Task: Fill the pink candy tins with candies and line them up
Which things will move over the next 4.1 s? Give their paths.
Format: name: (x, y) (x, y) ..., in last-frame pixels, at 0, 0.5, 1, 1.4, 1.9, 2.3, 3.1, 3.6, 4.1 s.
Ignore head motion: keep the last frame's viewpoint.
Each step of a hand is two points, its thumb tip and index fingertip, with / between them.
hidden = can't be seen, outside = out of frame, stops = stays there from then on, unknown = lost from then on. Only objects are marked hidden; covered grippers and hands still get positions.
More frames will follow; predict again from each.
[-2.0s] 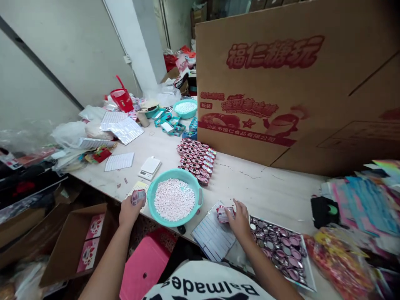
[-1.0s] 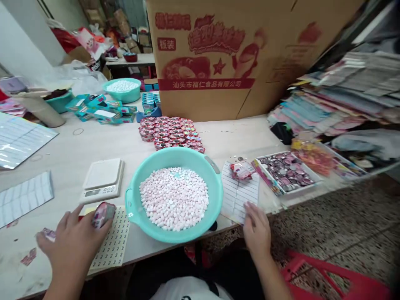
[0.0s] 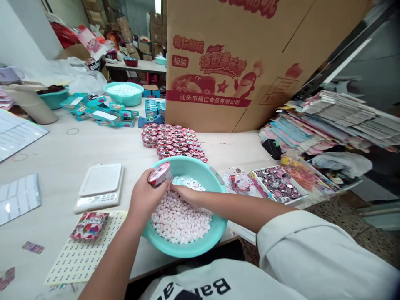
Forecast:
pink strawberry candy tin: (160, 174) (166, 176) (162, 174) (178, 200) (177, 199) (177, 200) (178, 196) (177, 201) (177, 200)
handful of pale pink candies: hidden hidden (182, 195) (199, 178) (193, 181) (187, 185) hidden hidden hidden
left hand: (168, 181)/(160, 172) (163, 183)/(163, 173) (170, 180)/(156, 163) (183, 204)/(176, 192) (180, 204)/(179, 190) (179, 205)/(178, 192) (179, 204)/(177, 190) stops
right hand: (167, 183)/(161, 195) (163, 190)/(154, 199) (179, 182)/(172, 182) (201, 167)/(199, 167) unknown

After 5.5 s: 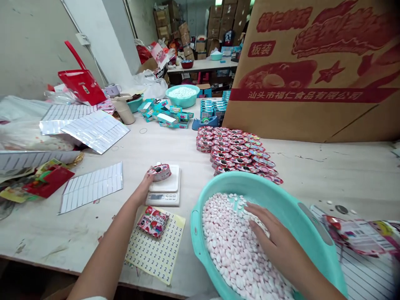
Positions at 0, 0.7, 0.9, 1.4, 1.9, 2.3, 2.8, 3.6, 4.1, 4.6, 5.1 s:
right hand: (250, 219)/(242, 209) (241, 243)/(232, 236) (242, 238)/(239, 244) (243, 242)/(243, 246) (245, 242)/(235, 228) (245, 242)/(238, 238) (230, 211)/(227, 212) (220, 197)/(216, 198) (186, 184)/(181, 185) (192, 183)/(186, 182) (258, 234)/(257, 234)

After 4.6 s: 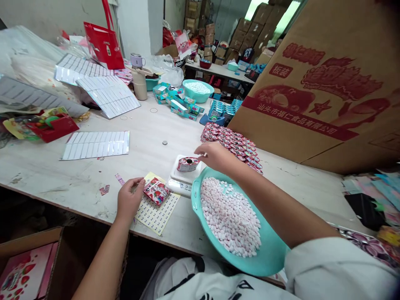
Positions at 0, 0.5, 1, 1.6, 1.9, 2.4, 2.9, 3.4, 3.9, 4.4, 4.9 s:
right hand: (200, 159)/(195, 158) (242, 209)/(241, 209) (190, 157)/(186, 157) (220, 207)/(212, 198) (220, 216)/(215, 217) (215, 165)/(215, 168) (190, 160)/(187, 161) (191, 161)/(186, 158) (204, 158)/(197, 160) (211, 203)/(204, 199) (212, 166)/(208, 169)

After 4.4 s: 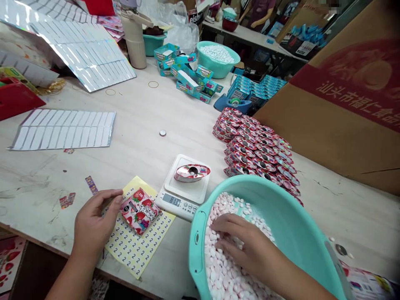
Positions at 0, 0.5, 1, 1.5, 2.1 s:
right hand: (218, 240)/(208, 230) (229, 190)/(222, 192) (198, 169)/(192, 175) (197, 169)/(189, 172) (249, 232)/(244, 229)

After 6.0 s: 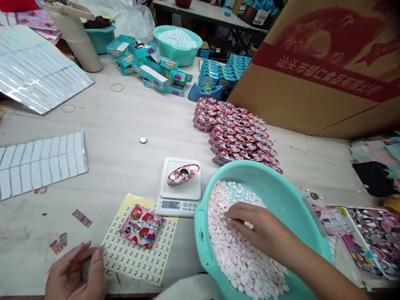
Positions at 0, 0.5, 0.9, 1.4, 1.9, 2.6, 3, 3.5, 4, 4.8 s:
pink strawberry candy tin: (183, 175) (183, 175) (183, 175) (183, 175) (183, 175) (184, 173) (186, 169) (203, 126) stops
pink strawberry candy tin: (142, 227) (142, 227) (142, 227) (142, 227) (142, 227) (142, 227) (142, 227) (142, 227) (142, 227) (246, 220)
right hand: (229, 220)/(223, 222) (191, 179)/(186, 181) (191, 172)/(182, 176) (249, 210)/(243, 212) (255, 209)/(247, 207) (279, 230)/(264, 221) (279, 236)/(264, 230) (277, 232)/(263, 229) (270, 236)/(258, 221) (236, 239)/(228, 201)

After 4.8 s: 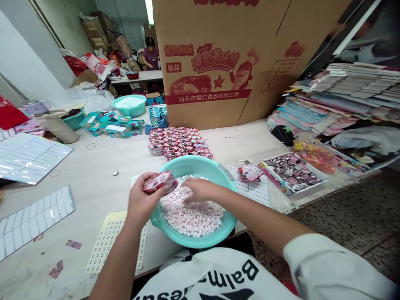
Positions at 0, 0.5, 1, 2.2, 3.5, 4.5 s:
pink strawberry candy tin: (159, 182) (173, 175) (177, 181) (185, 188) (183, 185) (159, 176)
left hand: (168, 186)/(156, 177) (178, 177)/(168, 172) (182, 188)/(179, 174) (186, 195)/(187, 184) (183, 191)/(188, 174) (166, 180)/(161, 167)
right hand: (185, 208)/(180, 189) (187, 225)/(177, 206) unknown

